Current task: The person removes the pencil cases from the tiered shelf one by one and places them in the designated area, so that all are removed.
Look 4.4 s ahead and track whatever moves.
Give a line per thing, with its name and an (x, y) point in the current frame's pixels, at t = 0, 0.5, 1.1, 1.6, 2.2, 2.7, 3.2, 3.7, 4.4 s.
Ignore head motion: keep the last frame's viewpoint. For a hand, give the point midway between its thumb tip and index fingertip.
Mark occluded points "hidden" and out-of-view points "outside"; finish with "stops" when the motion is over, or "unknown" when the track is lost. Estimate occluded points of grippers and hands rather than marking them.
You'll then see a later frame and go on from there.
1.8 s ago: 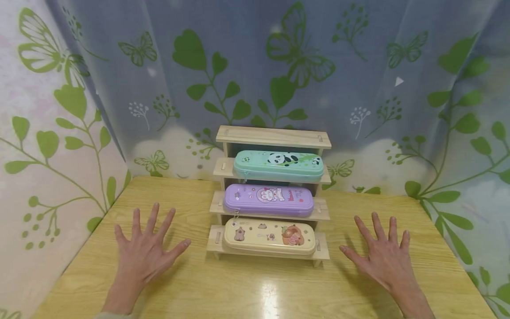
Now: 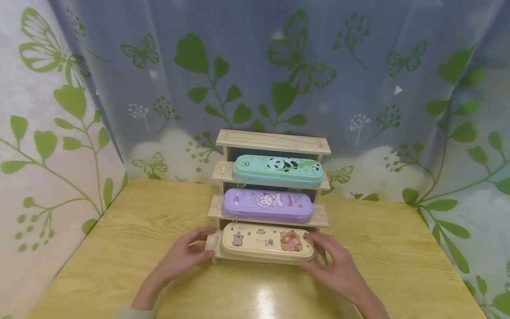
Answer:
cream yellow pencil case: (268, 242) (268, 242) (282, 249) (288, 251) (303, 252) (342, 240) (372, 230) (377, 227) (364, 227)
right hand: (301, 246) (299, 247) (307, 250) (315, 256) (333, 257) (371, 254) (395, 250) (392, 250) (373, 245)

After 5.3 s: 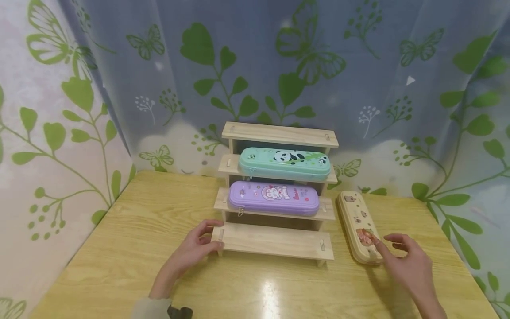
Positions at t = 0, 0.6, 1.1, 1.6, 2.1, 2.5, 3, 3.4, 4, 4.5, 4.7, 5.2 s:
purple bunny pencil case: (273, 198) (273, 198) (273, 198) (274, 197) (276, 204) (283, 208) (294, 213) (308, 214) (346, 216) (371, 222) (385, 222) (407, 221)
right hand: (372, 236) (338, 215) (319, 204) (306, 203) (306, 217) (310, 221) (323, 223) (338, 226) (375, 233) (400, 240) (412, 240) (424, 236)

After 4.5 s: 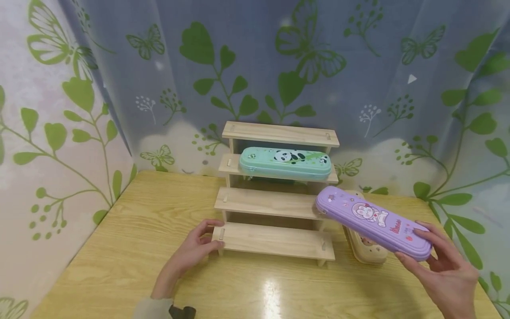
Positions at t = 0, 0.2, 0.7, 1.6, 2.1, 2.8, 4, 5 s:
purple bunny pencil case: (372, 222) (386, 221) (409, 221) (417, 227) (404, 230) stops
right hand: (401, 240) (413, 240) (425, 236) (426, 233) (406, 245) (401, 244) (363, 204) (323, 169)

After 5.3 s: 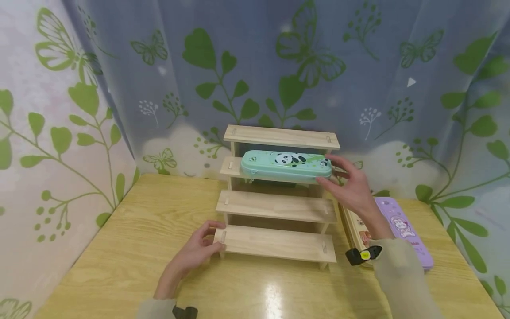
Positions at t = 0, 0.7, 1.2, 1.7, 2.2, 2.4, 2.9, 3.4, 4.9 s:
mint green panda pencil case: (286, 165) (289, 171) (295, 170) (327, 170) (367, 177) (387, 180) (426, 196) (442, 218) hidden
right hand: (318, 168) (317, 180) (324, 184) (357, 193) (394, 206) (410, 211) (437, 223) (448, 238) unknown

